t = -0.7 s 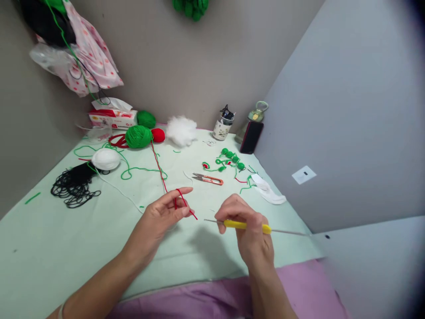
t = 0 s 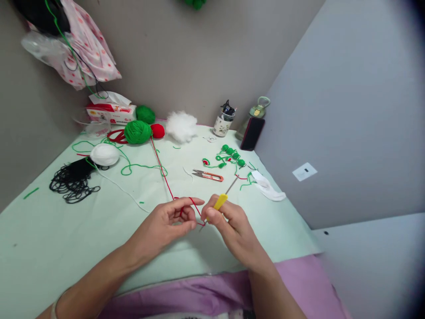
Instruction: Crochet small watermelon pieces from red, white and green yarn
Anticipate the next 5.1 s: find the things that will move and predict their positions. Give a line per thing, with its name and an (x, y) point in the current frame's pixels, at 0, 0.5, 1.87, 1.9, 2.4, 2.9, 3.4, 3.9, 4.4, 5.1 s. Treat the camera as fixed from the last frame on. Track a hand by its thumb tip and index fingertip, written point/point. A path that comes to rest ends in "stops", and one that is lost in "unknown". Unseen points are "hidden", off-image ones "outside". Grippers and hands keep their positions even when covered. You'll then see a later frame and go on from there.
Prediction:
yellow-handled crochet hook: (220, 203) (232, 243) (245, 226) (247, 221) (215, 204) (212, 208) (216, 209) (214, 211) (212, 206) (241, 235)
red yarn crochet piece: (201, 221) (200, 213) (186, 199) (186, 199) (196, 210) (196, 212) (197, 215) (196, 216) (198, 219) (192, 214)
left hand: (201, 221)/(207, 206) (200, 206)/(200, 187) (188, 195)/(188, 185) (187, 195)/(188, 186) (193, 213)/(204, 202) (197, 214)/(209, 211) (195, 214)/(201, 204) (195, 215)/(201, 206) (201, 221)/(204, 203) (194, 209)/(192, 192)
right hand: (206, 208)/(201, 222) (208, 222)/(200, 216) (223, 217)/(211, 217) (228, 214)/(216, 214) (198, 206)/(200, 218) (196, 217)/(201, 225) (198, 213)/(201, 221) (197, 215)/(200, 225) (196, 210)/(198, 218) (213, 225)/(203, 228)

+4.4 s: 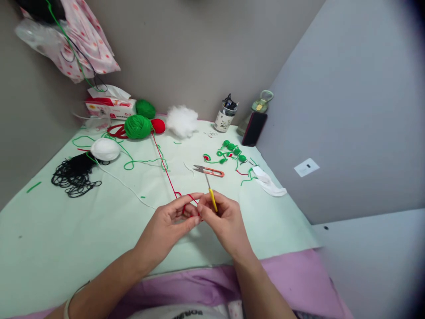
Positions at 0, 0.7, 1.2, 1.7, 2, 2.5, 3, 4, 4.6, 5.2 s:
yellow-handled crochet hook: (213, 200) (242, 229) (224, 252) (238, 216) (227, 200) (236, 233) (279, 241) (238, 215) (242, 207) (236, 203)
red yarn crochet piece: (199, 213) (194, 208) (195, 211) (196, 217) (195, 219) (200, 212) (234, 220) (197, 211) (194, 208) (199, 208)
left hand: (202, 215)/(206, 198) (195, 203)/(193, 187) (198, 206)/(199, 190) (199, 214)/(199, 203) (196, 215)/(199, 205) (202, 209)/(203, 194) (241, 223)/(242, 206) (197, 205)/(202, 195) (196, 202)/(201, 193) (198, 206)/(203, 194)
right hand: (197, 204)/(199, 212) (214, 219)/(205, 221) (206, 227)/(194, 217) (215, 214)/(204, 220) (217, 200)/(210, 209) (206, 222)/(198, 214) (247, 223)/(241, 220) (215, 209)/(205, 208) (221, 205)/(211, 206) (220, 201)/(209, 204)

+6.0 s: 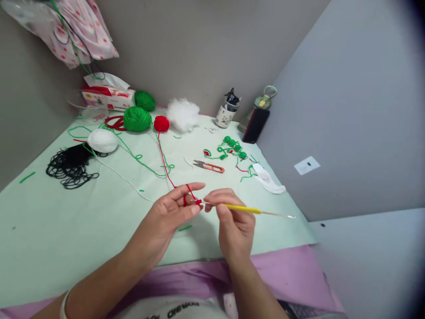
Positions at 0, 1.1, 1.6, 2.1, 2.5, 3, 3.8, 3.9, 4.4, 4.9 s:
yellow-handled crochet hook: (242, 209) (217, 246) (243, 209) (232, 222) (242, 202) (240, 200) (239, 210) (238, 211) (245, 201) (246, 209)
left hand: (202, 203)/(203, 185) (204, 202)/(206, 189) (194, 200)/(197, 188) (200, 203)/(196, 180) (198, 200)/(196, 181) (197, 200)/(200, 186) (201, 203)/(202, 187) (201, 201)/(201, 186) (194, 197)/(198, 189) (198, 200)/(201, 185)
right hand: (220, 204)/(209, 204) (204, 215)/(195, 206) (220, 204)/(212, 204) (208, 209)/(198, 205) (221, 200)/(212, 201) (224, 200)/(212, 203) (213, 202)/(204, 202) (209, 206)/(199, 204) (227, 197)/(218, 198) (220, 201)/(212, 198)

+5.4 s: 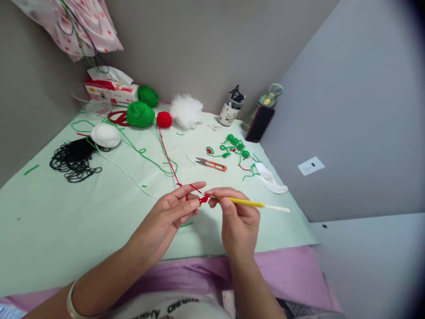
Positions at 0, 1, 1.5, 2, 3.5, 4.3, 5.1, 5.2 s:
yellow-handled crochet hook: (245, 202) (235, 233) (229, 223) (237, 204) (212, 242) (239, 220) (228, 227) (248, 207)
right hand: (220, 197)/(211, 195) (211, 211)/(200, 203) (206, 209)/(195, 201) (219, 197)/(210, 197) (208, 213)/(195, 206) (215, 206)/(205, 200) (211, 208)/(201, 202) (222, 200)/(214, 198)

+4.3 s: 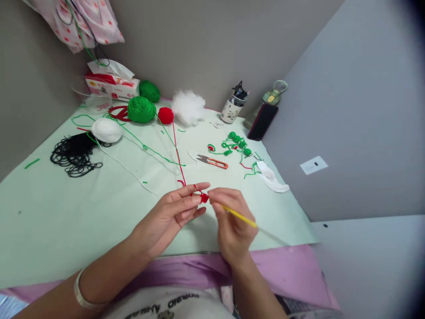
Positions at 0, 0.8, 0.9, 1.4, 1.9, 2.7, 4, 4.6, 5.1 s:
yellow-handled crochet hook: (241, 217) (230, 224) (251, 204) (242, 201) (267, 215) (258, 208) (244, 199) (233, 203) (231, 201)
red yarn crochet piece: (204, 198) (202, 203) (199, 195) (206, 201) (221, 204) (204, 198) (204, 201) (207, 201) (209, 203)
left hand: (202, 195)/(207, 184) (204, 195)/(207, 186) (201, 194)/(205, 185) (207, 198)/(207, 181) (221, 203)/(226, 190) (206, 194)/(208, 182) (205, 195)/(207, 182) (206, 198)/(208, 184) (204, 201)/(209, 192)
right hand: (217, 203)/(207, 197) (212, 205)/(203, 199) (225, 197)/(216, 195) (220, 197)/(212, 196) (237, 202)/(230, 201) (229, 201)/(220, 199) (224, 195)/(216, 193) (209, 199)/(214, 199) (211, 200)/(218, 202)

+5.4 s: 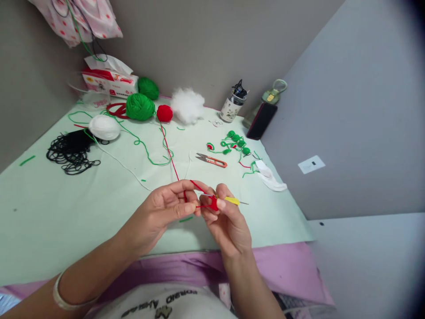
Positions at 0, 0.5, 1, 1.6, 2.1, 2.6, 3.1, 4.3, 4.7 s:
yellow-handled crochet hook: (230, 200) (229, 201) (228, 206) (231, 203) (219, 234) (245, 212) (230, 236) (241, 207) (246, 200)
red yarn crochet piece: (211, 203) (204, 195) (202, 194) (198, 193) (198, 194) (194, 198) (197, 194) (202, 198) (193, 193)
left hand: (201, 201)/(207, 188) (199, 189)/(201, 176) (201, 192)/(198, 175) (198, 188)/(195, 172) (199, 190)/(200, 174) (195, 187)/(198, 175) (199, 191)/(198, 173) (204, 196)/(205, 183) (194, 188)/(199, 178)
right hand: (213, 200)/(220, 201) (206, 194)/(213, 196) (204, 193)/(210, 195) (216, 195)/(212, 187) (206, 203)/(194, 196) (218, 199)/(206, 198) (207, 207)/(197, 200) (211, 200)/(203, 197) (225, 195)/(216, 193)

